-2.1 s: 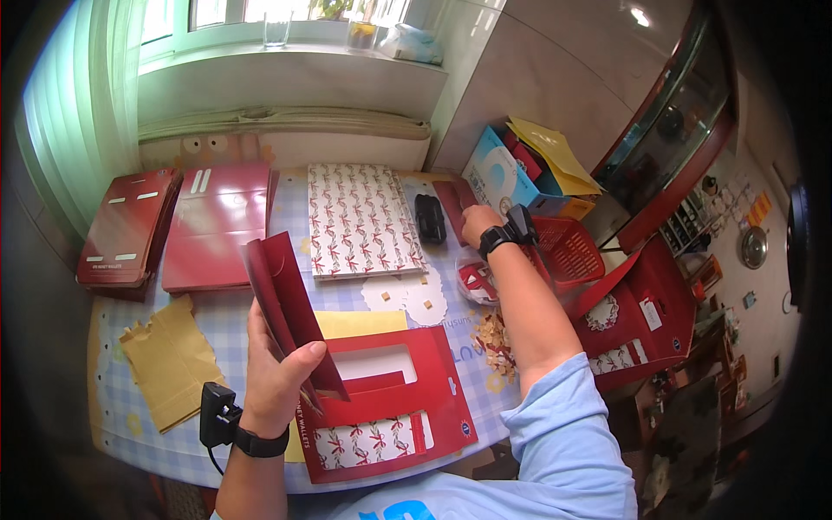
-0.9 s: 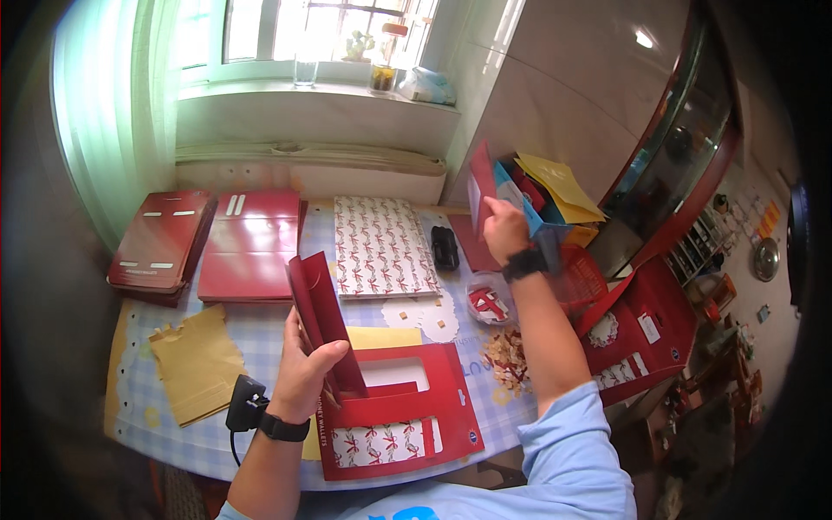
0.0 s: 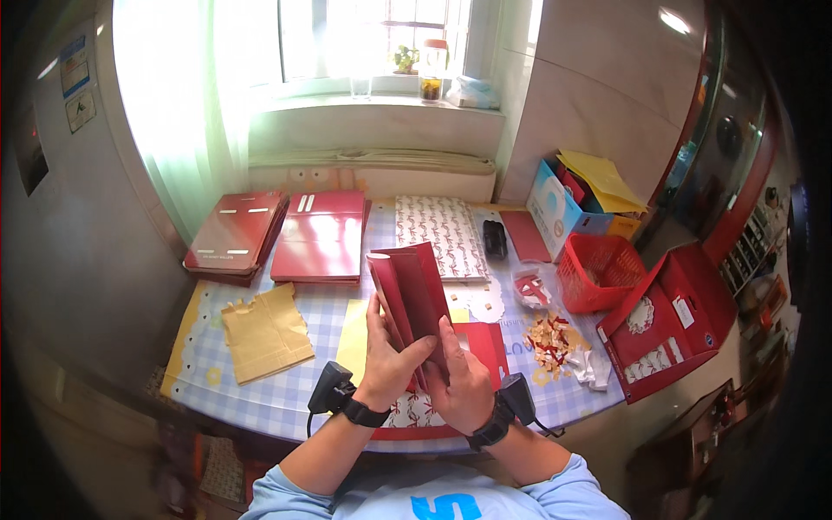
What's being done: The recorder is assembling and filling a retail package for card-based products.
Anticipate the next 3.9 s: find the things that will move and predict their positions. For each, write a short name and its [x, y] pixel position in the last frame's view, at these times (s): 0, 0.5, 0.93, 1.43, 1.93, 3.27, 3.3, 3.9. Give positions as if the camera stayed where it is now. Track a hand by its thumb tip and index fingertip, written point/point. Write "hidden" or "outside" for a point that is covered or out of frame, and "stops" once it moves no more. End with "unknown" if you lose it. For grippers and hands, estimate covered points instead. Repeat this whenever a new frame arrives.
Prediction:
stack of red envelopes: [406, 309] [461, 314] [443, 281] [452, 331] [405, 350] [435, 367] stops
single red envelope: [421, 302] [461, 318] [442, 283] [451, 331] [405, 350] hidden hidden hidden
white wreath tag: [486, 305] [486, 305] [486, 305] [486, 305] [486, 305] [449, 340] stops
left hand: [433, 338]/[385, 289] [472, 362]/[416, 281] [437, 297]/[429, 277] [437, 332]/[424, 271] [392, 348]/[408, 335] [438, 352]/[442, 348] [436, 351]/[442, 348] [447, 357]/[443, 361]
right hand: [431, 366]/[440, 321] [470, 329]/[465, 304] [451, 288]/[448, 266] [465, 315]/[447, 298] [466, 329]/[459, 338] [466, 340]/[467, 326] [467, 344]/[470, 328] [460, 354]/[462, 343]

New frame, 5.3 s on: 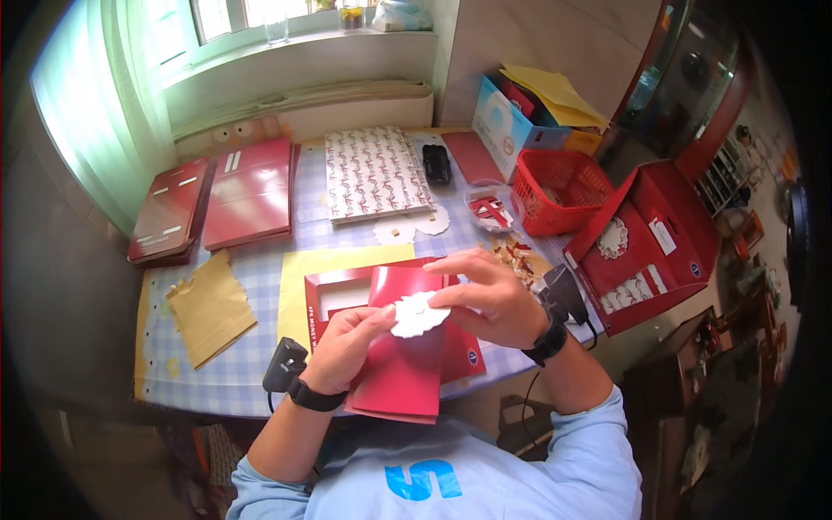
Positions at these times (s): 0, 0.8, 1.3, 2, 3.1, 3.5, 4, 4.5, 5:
stack of red envelopes: [403, 344] [400, 342] [402, 343] [402, 349] [384, 345] [404, 337] [394, 329] [358, 307] [359, 306]
white wreath tag: [417, 315] [411, 318] [418, 320] [398, 327] hidden hidden hidden hidden hidden
white wreath tag: [433, 220] [433, 220] [433, 220] [433, 220] [433, 220] [433, 220] [433, 220] [431, 225] [449, 214]
left hand: [386, 310]/[407, 318] [387, 320]/[404, 323] [385, 347]/[390, 301] [378, 359]/[367, 285] [386, 338]/[402, 307] [390, 344]/[360, 285] [381, 347]/[371, 294] [342, 319]/[353, 303] [343, 310]/[361, 301]
right hand: [446, 309]/[435, 298] [423, 339]/[416, 286] [426, 358]/[421, 308] [408, 361]/[396, 317] [419, 304]/[412, 290] [409, 290]/[405, 267] [404, 316]/[396, 287] [444, 236]/[446, 235] [469, 223]/[467, 218]

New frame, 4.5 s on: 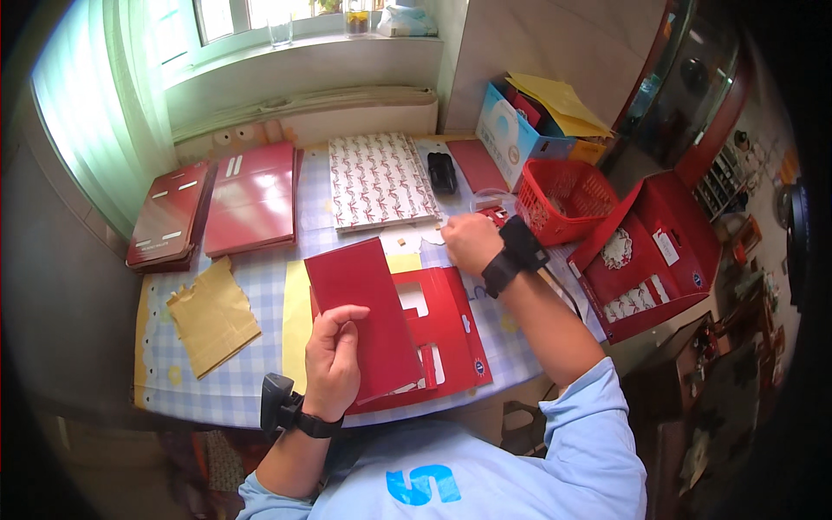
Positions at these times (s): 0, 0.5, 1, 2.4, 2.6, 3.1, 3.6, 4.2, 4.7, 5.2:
stack of red envelopes: [365, 318] [367, 317] [397, 334] [394, 327] [397, 325] [399, 324] [402, 325] [404, 331] [408, 338] [416, 343]
white wreath tag: [437, 234] [457, 224] [408, 326] [407, 315] [412, 314] [415, 316] [422, 317] [431, 322] [427, 338] [419, 335]
left hand: [349, 330]/[361, 315] [351, 322]/[369, 313] [386, 327]/[399, 322] [385, 318]/[391, 317] [388, 319]/[394, 318] [389, 319]/[395, 318] [397, 320]/[402, 316] [401, 335]/[408, 329] [401, 333]/[407, 334] [392, 363]/[385, 296]
right hand: [450, 245]/[451, 243] [476, 233]/[474, 228] [439, 331]/[435, 325] [510, 274]/[513, 277] [521, 272]/[526, 279] [523, 276]/[524, 277] [443, 329]/[451, 313] [437, 350]/[428, 348] [433, 370]/[417, 322] [421, 369]/[416, 321]

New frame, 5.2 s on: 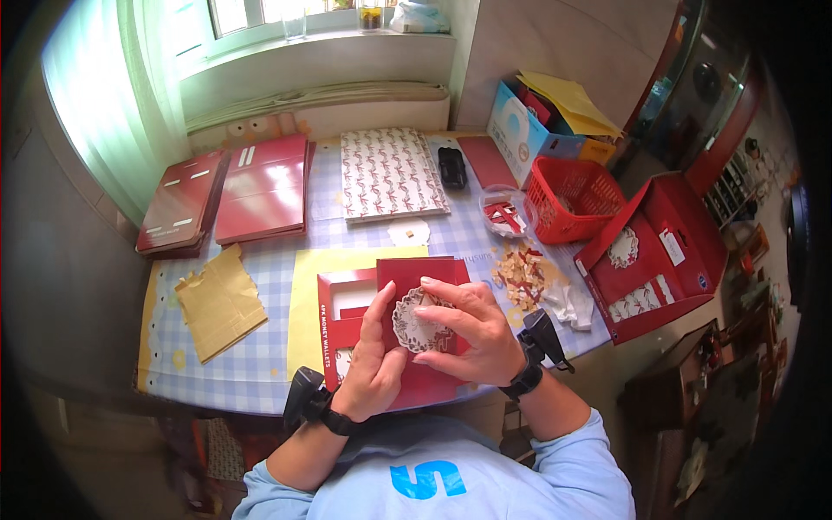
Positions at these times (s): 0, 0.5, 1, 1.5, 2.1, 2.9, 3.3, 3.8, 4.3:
stack of red envelopes: [420, 333] [415, 335] [410, 342] [430, 358] [437, 335] [468, 364] [527, 327] [506, 369] [474, 388]
red windowed retail package: [358, 322] [358, 322] [358, 322] [358, 322] [358, 322] [358, 322] [413, 343] [415, 381] [425, 404]
white wreath tag: [422, 321] [415, 321] [404, 328] [434, 358] [459, 366] [486, 373] [536, 337] [517, 370] [510, 390]
left hand: [395, 353]/[391, 285] [394, 358]/[388, 285] [382, 367]/[376, 297] [394, 377]/[409, 295] [396, 355]/[393, 334] [391, 368]/[397, 323] [387, 365]/[403, 327] [395, 413]/[414, 370] [393, 429]/[422, 408]
right hand: [424, 358]/[421, 310] [416, 357]/[412, 311] [410, 375]/[403, 317] [453, 344]/[458, 250] [470, 343]/[477, 332] [505, 379]/[501, 355] [547, 340]/[545, 322] [525, 373]/[518, 358] [521, 393]/[509, 373]

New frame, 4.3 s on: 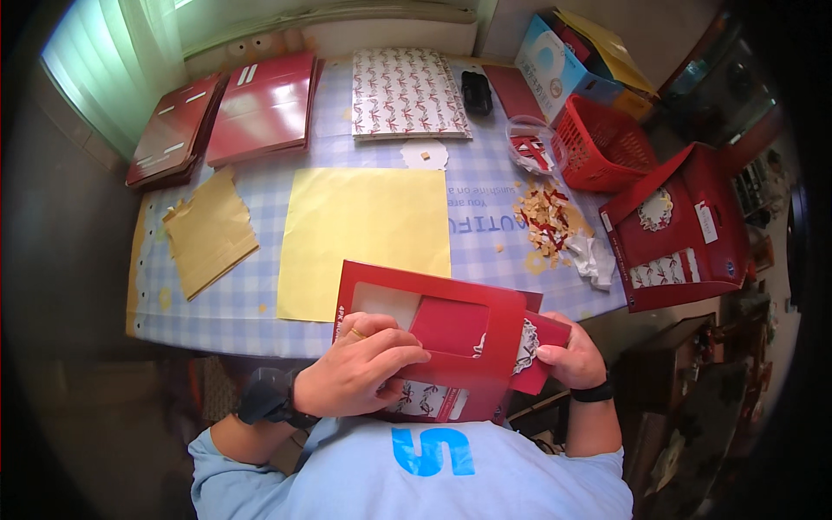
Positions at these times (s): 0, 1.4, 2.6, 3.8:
stack of red envelopes: [484, 338] [418, 359] [375, 273] [385, 279]
red windowed retail package: [435, 357] [422, 356] [422, 310] [418, 320]
white wreath tag: [523, 344] [438, 366] [416, 266] [410, 277]
left hand: [393, 378]/[427, 357] [336, 351]/[319, 292] [350, 308]/[344, 255] [358, 267]/[364, 252]
right hand: [534, 350]/[523, 325] [509, 378]/[489, 350] [453, 325]/[431, 294] [424, 320]/[417, 283]

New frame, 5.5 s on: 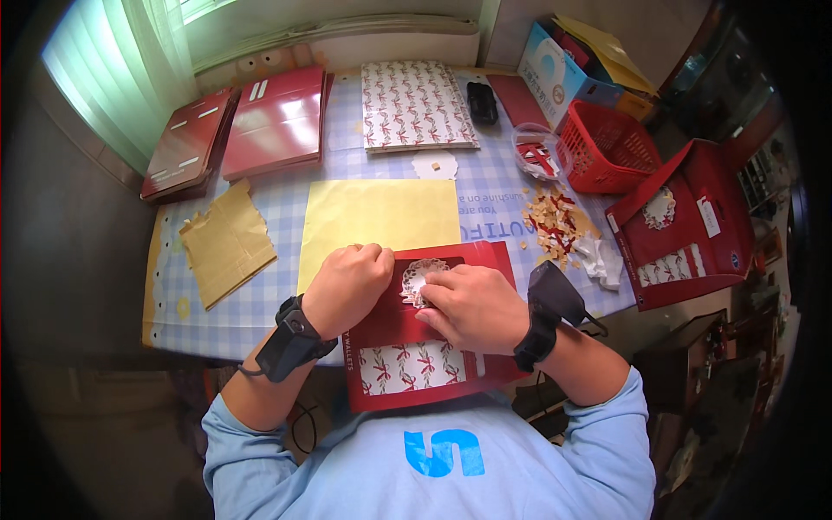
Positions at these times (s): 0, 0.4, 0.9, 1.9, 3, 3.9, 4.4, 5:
stack of red envelopes: [397, 289] [396, 288] [416, 290] [398, 283] [392, 324] [402, 384] hidden hidden
red windowed retail package: [429, 329] [429, 328] [429, 326] [435, 321] [450, 301] [439, 355] [438, 394] [460, 407]
white wreath tag: [425, 282] [422, 281] [429, 286] [426, 281] [395, 328] [402, 384] hidden hidden
left hand: [377, 273]/[377, 269] [376, 271]/[376, 266] [404, 348]/[403, 288] [380, 289]/[389, 247] [362, 314]/[330, 248] [362, 381]/[370, 335] [364, 405]/[375, 402] [382, 420]/[380, 420]
right hand: [427, 317]/[432, 298] [421, 314]/[428, 290] [478, 319]/[468, 280] [490, 328]/[506, 320] [516, 323]/[530, 290] [516, 353]/[517, 327] [519, 391]/[518, 388] [514, 404]/[516, 397]

